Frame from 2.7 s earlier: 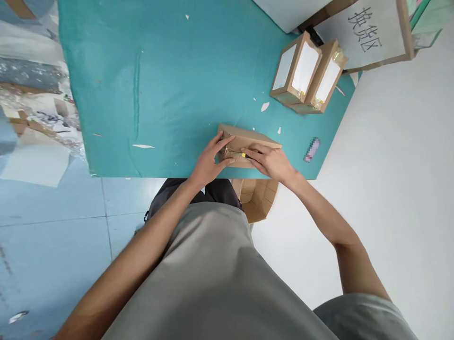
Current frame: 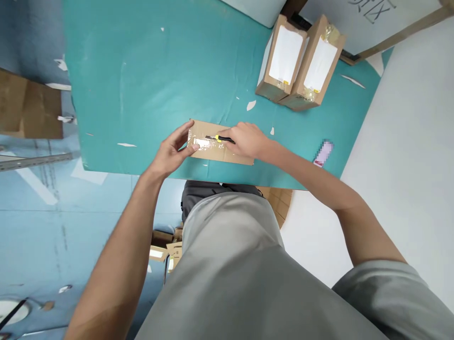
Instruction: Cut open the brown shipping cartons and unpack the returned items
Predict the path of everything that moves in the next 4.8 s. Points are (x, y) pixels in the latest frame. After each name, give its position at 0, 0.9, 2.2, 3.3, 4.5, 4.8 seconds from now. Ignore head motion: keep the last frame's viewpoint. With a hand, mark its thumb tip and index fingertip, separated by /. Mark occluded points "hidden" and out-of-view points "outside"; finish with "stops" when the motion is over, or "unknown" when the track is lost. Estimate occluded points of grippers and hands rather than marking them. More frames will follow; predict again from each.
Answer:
small brown shipping carton: (220, 144) (226, 144) (260, 156) (267, 157) (267, 158) (275, 157)
yellow and black utility knife: (223, 139) (267, 150) (293, 153) (254, 175) (298, 162) (291, 167)
left hand: (201, 149)/(196, 120) (205, 147)/(197, 122) (237, 157)/(238, 144) (249, 152)/(246, 150) (254, 153)/(248, 144) (278, 166)/(277, 149)
right hand: (226, 141)/(219, 139) (273, 152)/(267, 152) (283, 154)/(284, 157) (254, 179)/(252, 163) (294, 161)/(288, 153) (290, 168)/(285, 160)

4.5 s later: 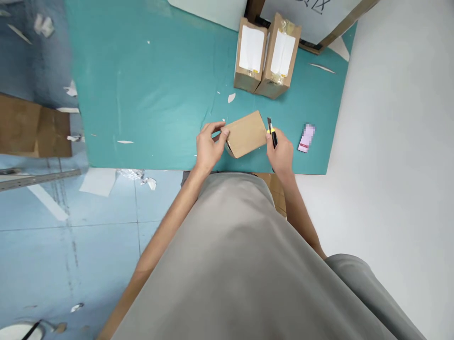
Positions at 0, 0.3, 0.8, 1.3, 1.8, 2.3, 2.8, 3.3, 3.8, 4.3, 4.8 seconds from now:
small brown shipping carton: (245, 134) (251, 132) (242, 134) (241, 133) (232, 140) (215, 141) (245, 143) (242, 140) (240, 140) (243, 140) (239, 145)
yellow and black utility knife: (273, 135) (271, 143) (264, 145) (261, 146) (273, 147) (247, 150) (275, 138) (236, 143) (232, 142) (249, 141) (251, 145)
left hand: (230, 128)/(227, 125) (254, 139)/(252, 126) (258, 140)/(260, 135) (254, 141)/(256, 135) (227, 141)/(230, 129) (190, 143)/(183, 127) (227, 148)/(223, 135) (228, 147)/(225, 134) (228, 146)/(224, 133) (227, 147)/(224, 133) (232, 136)/(227, 125)
right hand: (268, 132)/(265, 130) (269, 143)/(265, 139) (263, 146)/(261, 134) (261, 150)/(264, 141) (272, 150)/(275, 144) (245, 142)/(242, 144) (271, 138)/(272, 136) (237, 144)/(234, 139) (238, 142)/(231, 138) (252, 145)/(249, 141) (260, 146)/(250, 143)

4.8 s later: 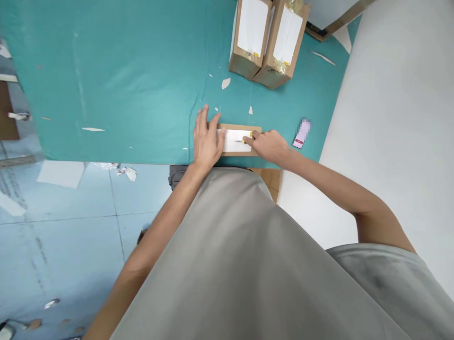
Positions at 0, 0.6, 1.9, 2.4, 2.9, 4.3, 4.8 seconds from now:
small brown shipping carton: (235, 141) (230, 141) (245, 142) (247, 140) (245, 141) (240, 146) (237, 145)
yellow and black utility knife: (247, 142) (276, 144) (272, 144) (240, 164) (231, 165) (266, 163) (268, 160)
left hand: (227, 132)/(221, 118) (220, 127)/(217, 117) (232, 140)/(226, 133) (230, 141)/(227, 133) (226, 140)/(224, 134) (253, 155)/(253, 146) (248, 153)/(251, 146)
right hand: (257, 143)/(245, 139) (284, 146)/(274, 143) (263, 145)/(261, 135) (236, 165)/(237, 148) (238, 168)/(235, 162) (258, 163)/(256, 154) (259, 163)/(259, 153)

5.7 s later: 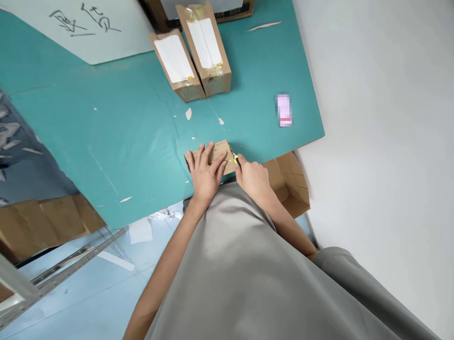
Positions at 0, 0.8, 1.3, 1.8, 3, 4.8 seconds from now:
small brown shipping carton: (214, 159) (205, 161) (182, 172) (198, 156) (199, 150) (131, 194)
yellow and black utility knife: (237, 161) (255, 145) (243, 142) stops
clear plastic packing material: hidden hidden (185, 174) (185, 174) (200, 156) (19, 217)
left hand: (225, 162)/(227, 154) (197, 166)/(194, 151) (143, 187)/(147, 183) (187, 178)/(182, 177) (194, 168)/(190, 146) (20, 219)/outside
right hand: (239, 167)/(239, 157) (252, 149)/(254, 145) (220, 153)/(219, 153) (219, 141)/(217, 135) (206, 150)/(203, 146) (87, 236)/(83, 226)

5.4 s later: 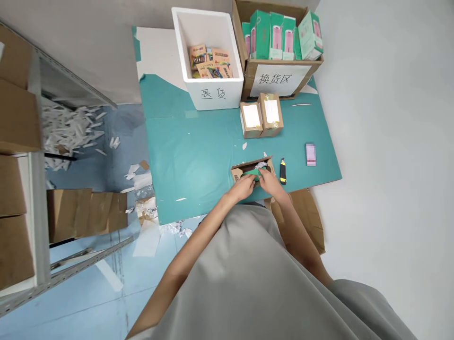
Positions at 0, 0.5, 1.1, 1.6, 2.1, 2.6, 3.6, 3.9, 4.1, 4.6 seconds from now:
small brown shipping carton: (253, 173) (252, 172) (251, 174) (252, 167) (245, 167) stops
green and pink product box: (253, 175) (256, 171) (258, 170) (266, 168) (273, 142) (261, 140) (272, 123) (267, 127) (267, 127) (274, 125)
left hand: (253, 182)/(259, 178) (240, 185)/(241, 175) (246, 177)/(247, 170) (248, 175)/(253, 166) (248, 147)/(236, 121) (241, 112)/(227, 96) (226, 95)/(208, 89) (245, 122)/(236, 109) (248, 122)/(231, 106) (258, 120)/(226, 106)
right hand: (261, 175)/(257, 168) (264, 176)/(258, 170) (265, 181)/(262, 177) (265, 175)/(268, 160) (270, 157)/(273, 140) (256, 152)/(251, 152) (271, 151)/(268, 141) (269, 151)/(258, 148) (271, 150)/(262, 149) (262, 157)/(270, 145)

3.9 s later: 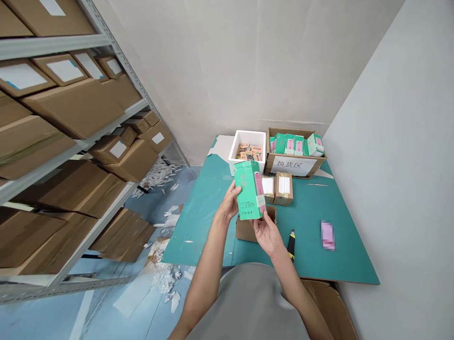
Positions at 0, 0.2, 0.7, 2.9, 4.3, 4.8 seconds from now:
green and pink product box: (250, 190) (250, 190) (256, 189) (262, 190) (295, 147) (309, 143)
left hand: (243, 186)/(246, 178) (246, 186)/(244, 176) (255, 186)/(241, 176) (265, 196)/(252, 188) (301, 151)/(297, 148) (275, 181)/(271, 177)
right hand: (262, 210)/(258, 207) (264, 210)/(260, 209) (255, 213)/(266, 207) (262, 210)/(269, 200) (302, 152)/(303, 152) (303, 181)/(303, 182)

